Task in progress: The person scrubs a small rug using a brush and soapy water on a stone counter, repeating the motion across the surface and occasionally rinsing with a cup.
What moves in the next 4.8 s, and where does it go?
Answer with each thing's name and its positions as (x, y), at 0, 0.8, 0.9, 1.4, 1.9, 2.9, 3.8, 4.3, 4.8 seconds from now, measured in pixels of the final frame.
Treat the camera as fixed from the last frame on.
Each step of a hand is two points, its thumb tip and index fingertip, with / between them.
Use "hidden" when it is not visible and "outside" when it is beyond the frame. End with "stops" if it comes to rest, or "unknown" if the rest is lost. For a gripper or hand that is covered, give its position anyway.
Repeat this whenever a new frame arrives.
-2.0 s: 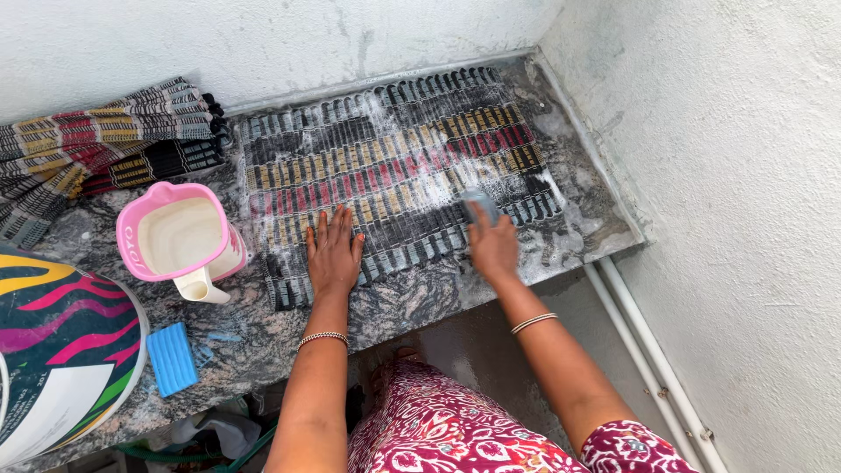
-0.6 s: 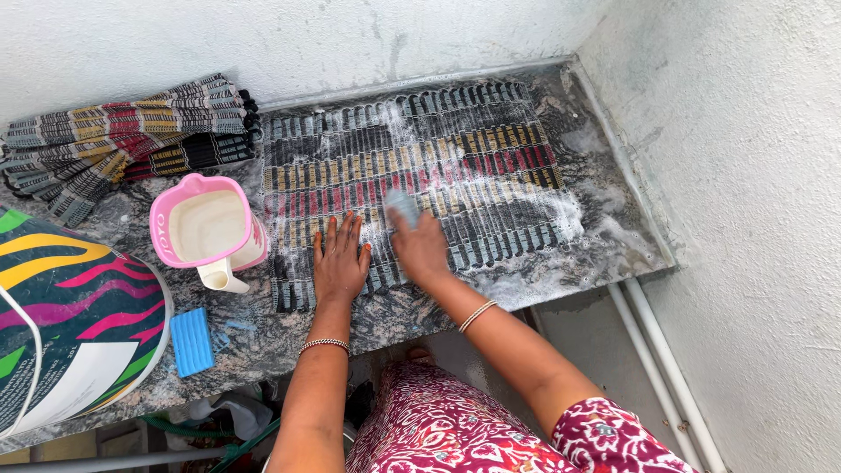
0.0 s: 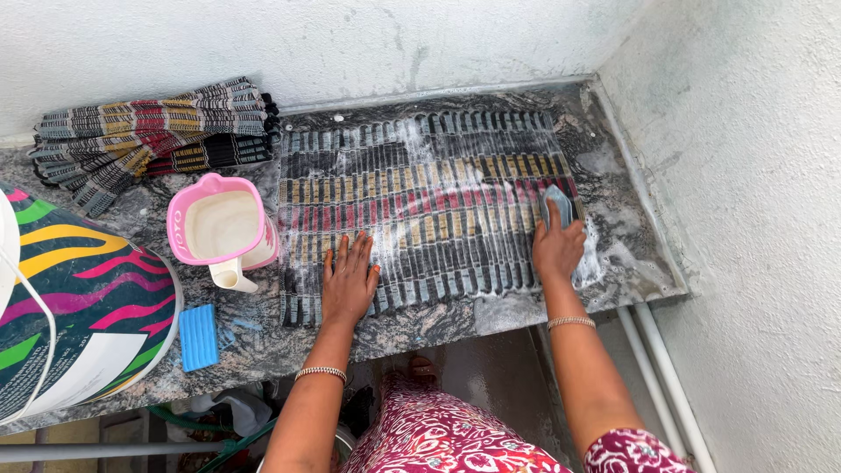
grey-blue scrub brush: (557, 206) (549, 186) (593, 197) (391, 183) (565, 161) (480, 128) (435, 125) (523, 120) (393, 154)
left hand: (377, 267)/(369, 239) (386, 200)/(378, 177) (388, 200)/(380, 177) (387, 202)/(376, 181) (386, 201)/(377, 177) stops
right hand: (542, 223)/(553, 202) (536, 201)/(549, 180) (578, 203)/(598, 186) (391, 204)/(388, 180) (544, 169)/(565, 153) (469, 137)/(490, 142) (426, 149)/(440, 129) (515, 132)/(525, 118) (389, 179)/(389, 154)

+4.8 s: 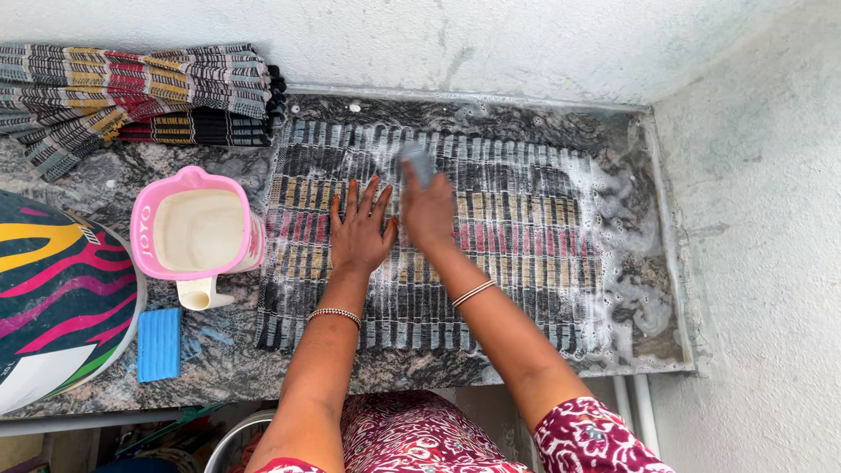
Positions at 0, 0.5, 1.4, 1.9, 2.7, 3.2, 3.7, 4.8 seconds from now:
grey-blue scrub brush: (417, 166) (614, 210) (629, 278) (575, 265) (480, 264) (548, 267) (534, 243) (340, 293)
soapy striped woven rug: (431, 235) (431, 235) (431, 235) (439, 232) (466, 225) (464, 225) (473, 200) (474, 200)
left hand: (391, 222)/(388, 188) (392, 219)/(387, 189) (399, 216)/(391, 186) (400, 289)/(391, 256) (345, 286)/(331, 254) (340, 294)/(323, 261) (334, 285)/(323, 252) (319, 289)/(314, 255)
right hand: (406, 195)/(411, 165) (598, 209)/(620, 197) (607, 278)/(631, 266) (559, 277)/(575, 255) (469, 285)/(475, 257) (530, 283)/(546, 259) (505, 258)/(532, 232) (339, 327)/(338, 289)

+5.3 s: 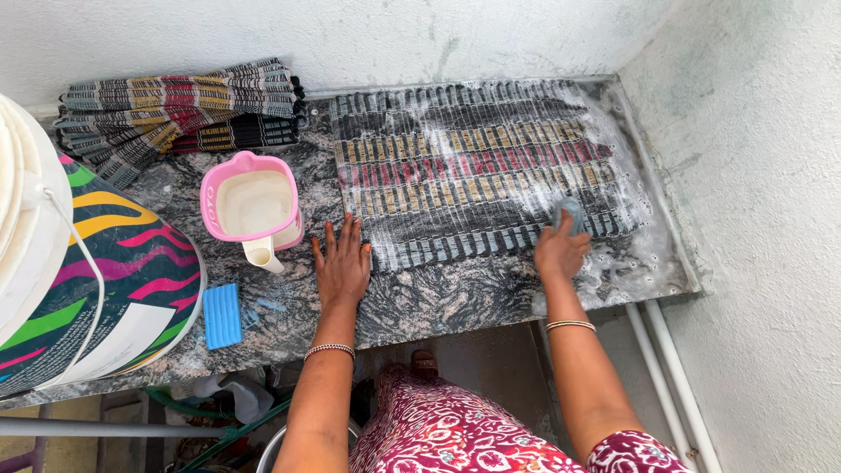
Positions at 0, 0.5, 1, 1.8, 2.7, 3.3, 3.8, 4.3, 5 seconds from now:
grey-blue scrub brush: (568, 217) (403, 206) (463, 176) (356, 202) (342, 118) (464, 140) (368, 249) (451, 222) (581, 224)
soapy striped woven rug: (473, 166) (473, 166) (473, 166) (473, 166) (473, 166) (473, 166) (473, 166) (490, 167) (472, 174)
left hand: (366, 247)/(355, 221) (359, 247)/(351, 219) (361, 249)/(353, 221) (359, 241)/(348, 222) (353, 237)/(350, 212) (353, 238)/(350, 213) (348, 233)/(340, 213) (367, 244)/(359, 222) (360, 252)/(363, 223)
right hand: (550, 225)/(574, 211) (404, 229)/(403, 206) (448, 196)/(467, 177) (365, 224)/(349, 207) (348, 133)/(342, 118) (458, 155)/(465, 133) (373, 278)/(363, 248) (443, 246)/(447, 217) (564, 232)/(580, 211)

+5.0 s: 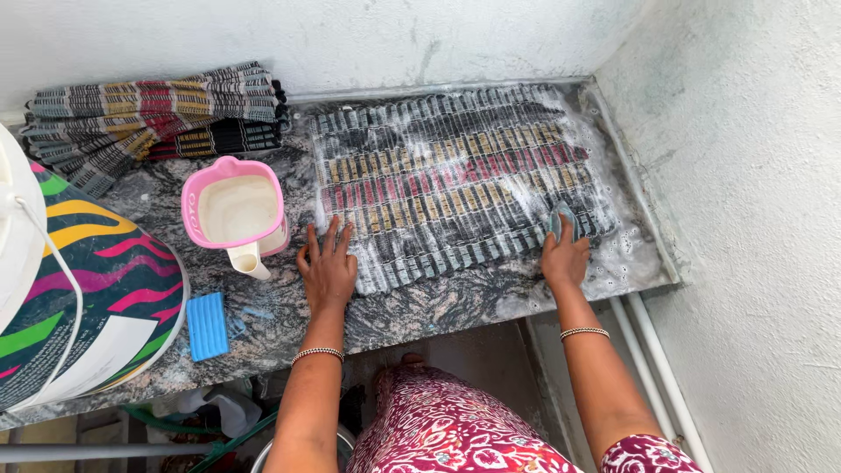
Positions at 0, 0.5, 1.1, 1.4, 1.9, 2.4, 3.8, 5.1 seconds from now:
grey-blue scrub brush: (562, 223) (407, 253) (504, 177) (532, 195) (358, 213) (539, 162) (413, 125) (428, 118)
soapy striped woven rug: (455, 176) (456, 177) (463, 181) (467, 186) (457, 192) (464, 196) stops
left hand: (345, 258)/(346, 228) (360, 252)/(342, 224) (358, 253)/(343, 228) (352, 243)/(346, 239) (341, 217)/(329, 191) (347, 216)/(328, 189) (332, 212)/(320, 187) (334, 210)/(322, 187)
right hand: (546, 232)/(561, 211) (410, 279)/(402, 254) (492, 193)/(501, 173) (523, 210)/(532, 190) (364, 234)/(358, 210) (525, 169)/(544, 153) (412, 139)/(413, 122) (417, 139)/(446, 127)

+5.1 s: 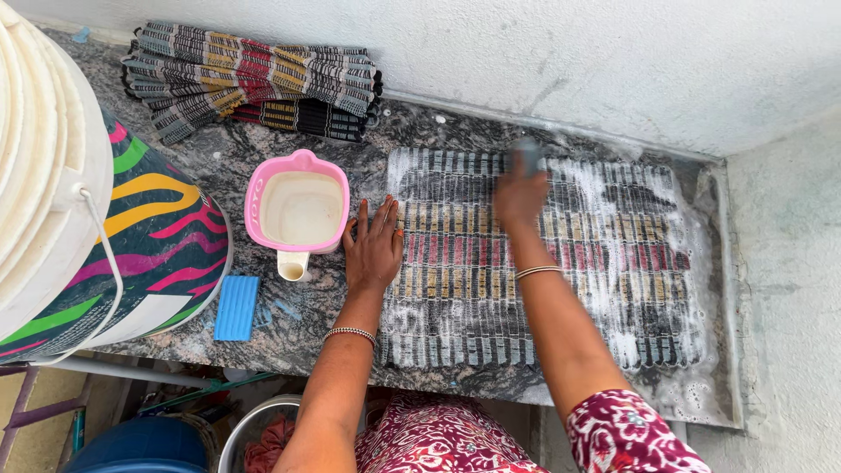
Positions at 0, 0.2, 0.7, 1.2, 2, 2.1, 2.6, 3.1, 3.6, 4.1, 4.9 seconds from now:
grey-blue scrub brush: (526, 158) (386, 176) (618, 191) (503, 251) (544, 334) (613, 353) (546, 306) (708, 381) (490, 275) (684, 322) (681, 310)
soapy striped woven rug: (539, 254) (539, 254) (539, 254) (529, 258) (505, 254) (497, 252) stops
left hand: (398, 232)/(392, 203) (402, 233)/(390, 208) (400, 232)/(393, 203) (412, 236)/(396, 201) (489, 271)/(485, 239) (481, 269)/(478, 238) (479, 268)/(478, 237) (475, 271)/(474, 241) (468, 268)/(471, 238) stops
right hand: (506, 176)/(541, 173) (388, 202)/(386, 172) (603, 192)/(622, 178) (493, 276)/(497, 247) (533, 355)/(538, 329) (592, 368)/(606, 349) (526, 329)/(536, 303) (685, 370)/(713, 364) (481, 302)/(481, 272) (656, 318)/(687, 309) (666, 307)/(693, 301)

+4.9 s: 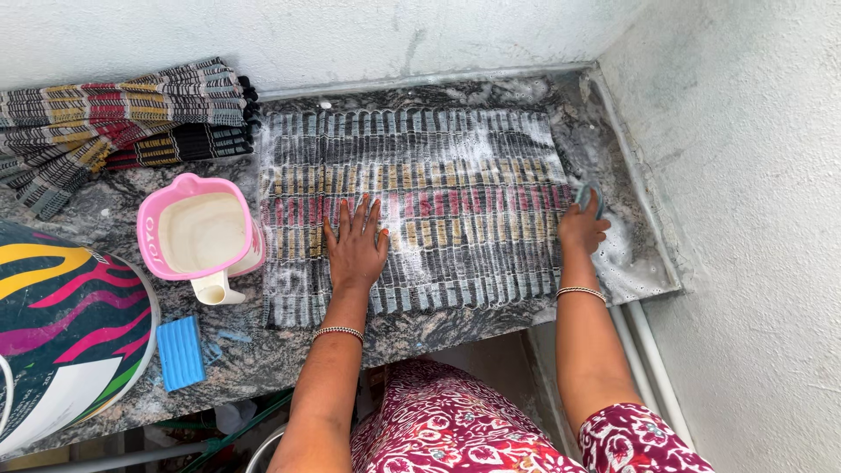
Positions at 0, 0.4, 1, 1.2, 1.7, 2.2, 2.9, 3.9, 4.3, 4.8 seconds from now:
grey-blue scrub brush: (589, 201) (390, 182) (570, 157) (440, 137) (552, 126) (363, 129) (540, 138) (550, 214) (532, 181) (446, 207)
soapy striped woven rug: (415, 206) (415, 206) (415, 206) (415, 206) (415, 206) (415, 206) (415, 206) (415, 206) (455, 205) (447, 207)
left hand: (383, 230)/(375, 200) (382, 231)/(373, 200) (379, 231)/(370, 201) (379, 230)/(371, 200) (377, 227)/(369, 197) (377, 227)/(370, 197) (379, 229)/(371, 199) (384, 234)/(373, 205) (343, 271)/(325, 245) (329, 269)/(312, 240)
right hand: (576, 203)/(596, 189) (395, 208)/(390, 183) (551, 163)/(571, 144) (433, 167)/(435, 134) (544, 133)/(557, 117) (367, 159)/(356, 133) (525, 149)/(548, 131) (536, 231)/(547, 209) (521, 198)/(541, 172) (437, 226)/(440, 199)

